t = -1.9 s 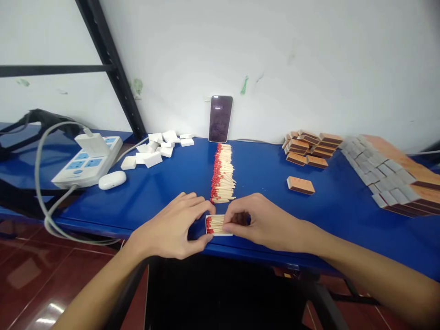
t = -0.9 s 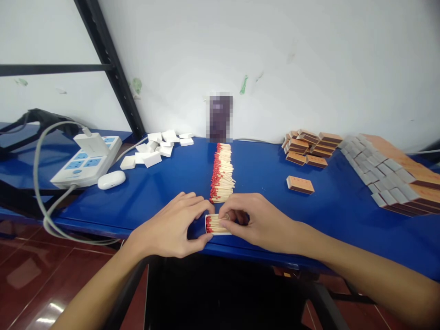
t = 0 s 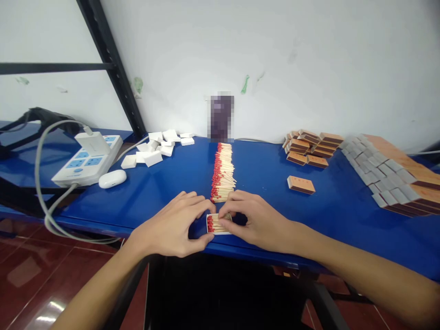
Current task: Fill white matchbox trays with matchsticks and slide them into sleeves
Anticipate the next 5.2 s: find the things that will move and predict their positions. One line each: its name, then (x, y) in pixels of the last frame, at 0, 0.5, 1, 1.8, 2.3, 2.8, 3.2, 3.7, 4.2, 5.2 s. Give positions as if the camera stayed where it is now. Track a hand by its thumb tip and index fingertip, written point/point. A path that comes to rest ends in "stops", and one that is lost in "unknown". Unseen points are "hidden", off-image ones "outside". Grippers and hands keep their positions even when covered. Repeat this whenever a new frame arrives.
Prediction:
orange matchbox sleeve: (301, 184) (301, 184) (301, 184) (301, 184) (299, 183) (247, 229) (245, 223) (220, 237) (264, 228) outside
left hand: (211, 235)/(211, 222) (212, 235)/(211, 222) (212, 235)/(211, 223) (211, 235)/(212, 220) (213, 235)/(223, 223) (216, 234)/(223, 220) (215, 235)/(223, 215) (216, 262)/(226, 215) (211, 216)/(195, 221) (160, 143)/(144, 165)
right hand: (221, 221)/(220, 224) (218, 224)/(220, 225) (218, 219)/(221, 222) (225, 222)/(225, 228) (300, 194)/(291, 178) (252, 239)/(239, 222) (250, 232)/(239, 215) (228, 250)/(215, 232) (272, 237)/(257, 222) outside

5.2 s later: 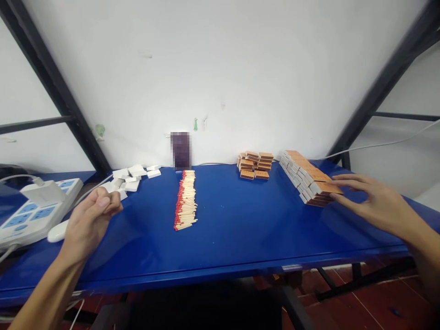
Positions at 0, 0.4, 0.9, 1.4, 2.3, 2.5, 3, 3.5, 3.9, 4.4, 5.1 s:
left hand: (115, 192)/(101, 212) (131, 176)/(111, 192) (138, 187)/(137, 186) (137, 188)/(133, 184) (157, 228)/(156, 246) (152, 233)/(150, 254) (163, 234)/(151, 249) (151, 232)/(142, 245) (156, 233)/(135, 250) (169, 242)/(177, 242) (159, 251)/(167, 259)
right hand: (333, 192)/(329, 186) (275, 176)/(270, 173) (248, 169)/(242, 163) (237, 198)/(231, 196) (188, 272)/(180, 243) (189, 254)/(184, 234) (193, 228)/(193, 233) (193, 232)/(194, 238) (193, 229)/(193, 235) (195, 230)/(194, 236) (195, 233)/(192, 237)

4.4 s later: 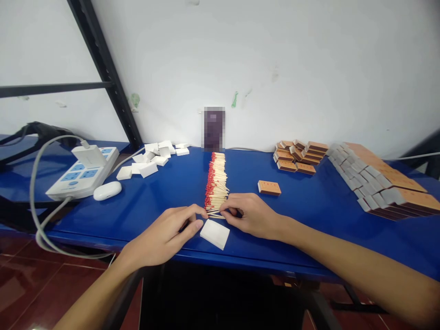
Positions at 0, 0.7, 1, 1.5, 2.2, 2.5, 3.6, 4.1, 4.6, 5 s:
left hand: (202, 220)/(209, 221) (192, 227)/(199, 236) (196, 227)/(205, 229) (207, 241)/(211, 224) (206, 250)/(206, 229) (206, 250)/(206, 227) (204, 252)/(207, 210) (206, 251)/(210, 217) (205, 251)/(210, 217) (204, 252)/(205, 210)

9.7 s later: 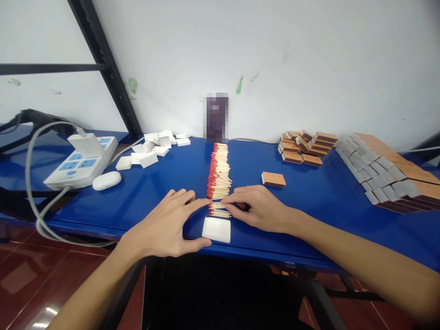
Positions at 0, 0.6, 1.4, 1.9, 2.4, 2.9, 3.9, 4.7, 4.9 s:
small bunch of red-tipped matchsticks: (219, 210) (219, 210) (219, 210) (219, 210) (220, 210) (221, 209) (225, 210) (216, 232) (215, 233)
left hand: (209, 241)/(212, 202) (209, 242)/(212, 204) (209, 241)/(212, 204) (209, 240)/(212, 204) (209, 241)/(212, 206) (209, 242)/(216, 217) (210, 242)/(210, 223) stops
right hand: (227, 206)/(223, 209) (227, 208)/(220, 208) (228, 213)/(220, 216) (229, 215)/(219, 219) (224, 219)/(217, 210) (224, 210)/(221, 212) (230, 211)/(233, 213) (218, 231)/(220, 232) (219, 234)/(214, 237)

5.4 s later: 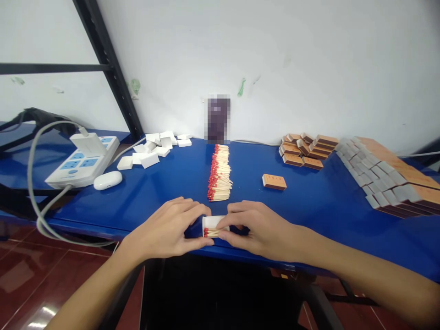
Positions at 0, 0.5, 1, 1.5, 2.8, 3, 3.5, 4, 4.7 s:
left hand: (214, 239)/(208, 222) (214, 239)/(208, 220) (212, 240)/(211, 233) (212, 246)/(217, 225) (212, 247)/(212, 209) (212, 246)/(212, 207) (211, 246)/(214, 205) (211, 246)/(215, 201) (212, 245)/(214, 200)
right hand: (218, 233)/(219, 236) (226, 242)/(221, 234) (226, 236)/(218, 233) (227, 201)/(225, 202) (228, 207)/(225, 210) (228, 206)/(224, 210) (226, 205)/(221, 206) (228, 203)/(223, 207) (228, 200)/(219, 201)

